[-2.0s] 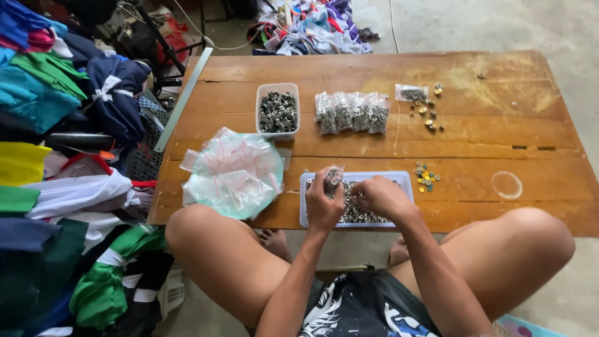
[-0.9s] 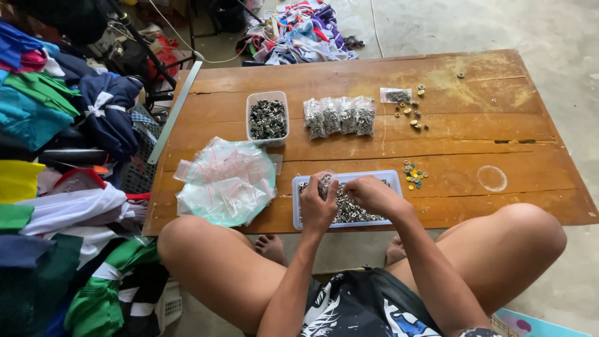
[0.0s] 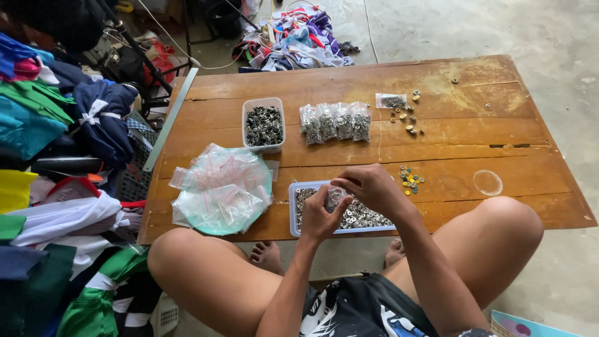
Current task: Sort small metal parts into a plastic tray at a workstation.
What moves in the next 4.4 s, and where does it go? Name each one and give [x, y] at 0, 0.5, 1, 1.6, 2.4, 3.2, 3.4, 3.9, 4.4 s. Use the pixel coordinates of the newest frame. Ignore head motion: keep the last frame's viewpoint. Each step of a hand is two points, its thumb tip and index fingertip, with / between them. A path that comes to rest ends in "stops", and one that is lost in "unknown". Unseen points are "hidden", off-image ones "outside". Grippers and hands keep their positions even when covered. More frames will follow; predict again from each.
left hand: [355, 197]/[340, 197] [354, 198]/[344, 198] [356, 199]/[344, 198] [343, 195]/[337, 196] [348, 201]/[349, 192] [353, 209]/[353, 195] [346, 209]/[348, 203] [351, 204]/[351, 192] [348, 194]/[351, 190]
right hand: [334, 182]/[336, 185] [333, 194]/[336, 188] [342, 191]/[341, 194] [360, 195]/[359, 197] [352, 197]/[348, 192] [348, 196]/[345, 190] [345, 199]/[340, 189] [347, 193]/[343, 187] [349, 191]/[347, 189]

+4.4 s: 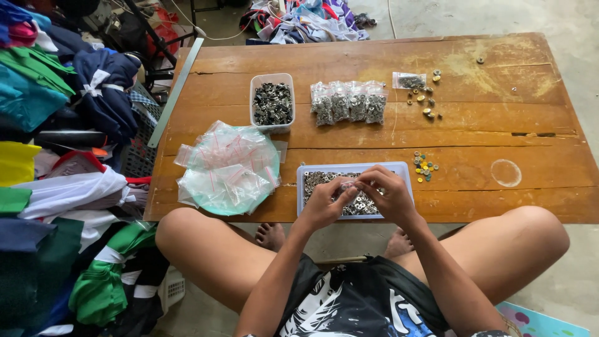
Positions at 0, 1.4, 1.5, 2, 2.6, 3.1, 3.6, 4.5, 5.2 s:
small clear zip bag of metal parts: [347, 189] [377, 120] [371, 124] [372, 123] [373, 117] stops
small clear zip bag: hidden hidden hidden hidden hidden hidden hidden [262, 177] [247, 159]
left hand: [357, 188]/[360, 182] [346, 189]/[346, 171] [345, 189]/[346, 172] [345, 197]/[348, 180] [333, 196]/[340, 181] [258, 184]/[258, 168] [256, 178]/[254, 166] [257, 181]/[259, 171] [245, 159]/[246, 151]
right hand: [357, 183]/[356, 181] [389, 110]/[391, 109] [379, 116]/[381, 114] [384, 109]/[379, 105] [398, 151]/[390, 135] [368, 198]/[364, 184] [369, 188]/[362, 186] stops

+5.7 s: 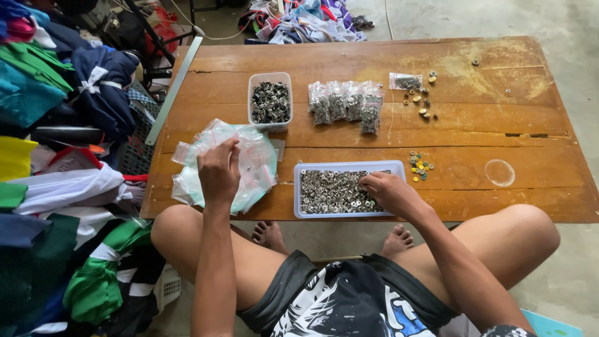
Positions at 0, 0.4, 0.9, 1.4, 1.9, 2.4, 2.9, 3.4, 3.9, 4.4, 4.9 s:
small clear zip bag: [234, 148] [235, 149] [250, 158] [334, 188] [337, 193] [331, 196] [341, 198] [341, 191] [333, 191] [339, 192] [341, 191]
left hand: [238, 148]/[238, 140] [231, 144]/[231, 138] [257, 153]/[257, 144] [337, 192]/[337, 171] [337, 192]/[345, 187] [343, 197]/[336, 199] [340, 197]/[347, 188] [347, 191]/[352, 186] [343, 194]/[347, 184] stops

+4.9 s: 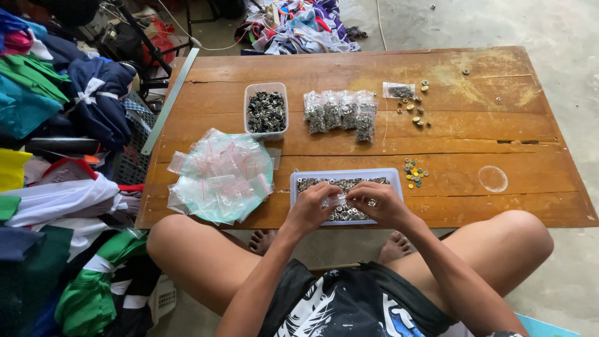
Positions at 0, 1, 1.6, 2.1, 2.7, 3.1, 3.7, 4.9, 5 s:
right hand: [349, 202]/[342, 198] [343, 202]/[336, 197] [345, 203]/[341, 199] [349, 204]/[338, 204] [342, 218]/[329, 207] [336, 215]/[323, 204] [354, 202]/[346, 196] [355, 211]/[332, 205] [357, 207]/[339, 204]

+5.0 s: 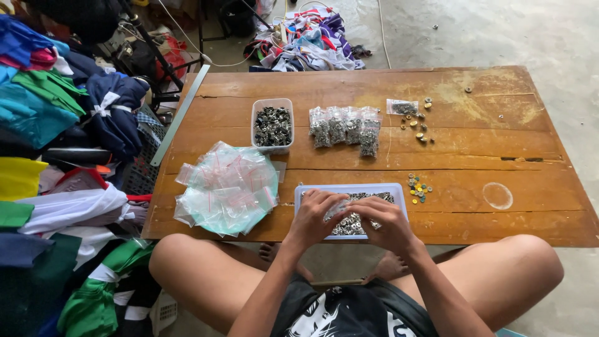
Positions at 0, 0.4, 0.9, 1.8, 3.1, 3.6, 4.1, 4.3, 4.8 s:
right hand: [361, 214]/[344, 210] [359, 214]/[356, 199] [361, 209]/[355, 206] [358, 209]/[353, 203] [357, 211]/[350, 203] [351, 214]/[341, 210] [351, 218]/[344, 215] [354, 215]/[347, 213] [351, 217]/[350, 199]

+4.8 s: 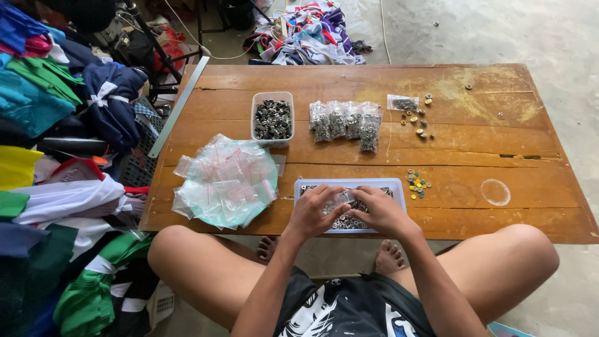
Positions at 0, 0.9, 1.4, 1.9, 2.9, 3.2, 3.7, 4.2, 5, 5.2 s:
right hand: [351, 213]/[350, 195] [354, 198]/[356, 196] [367, 200]/[360, 194] [366, 198]/[363, 188] [342, 202]/[346, 201] [341, 201]/[341, 192] [349, 196]/[342, 188] [347, 197]/[343, 192] [351, 190]/[346, 186] [356, 187]/[349, 181]

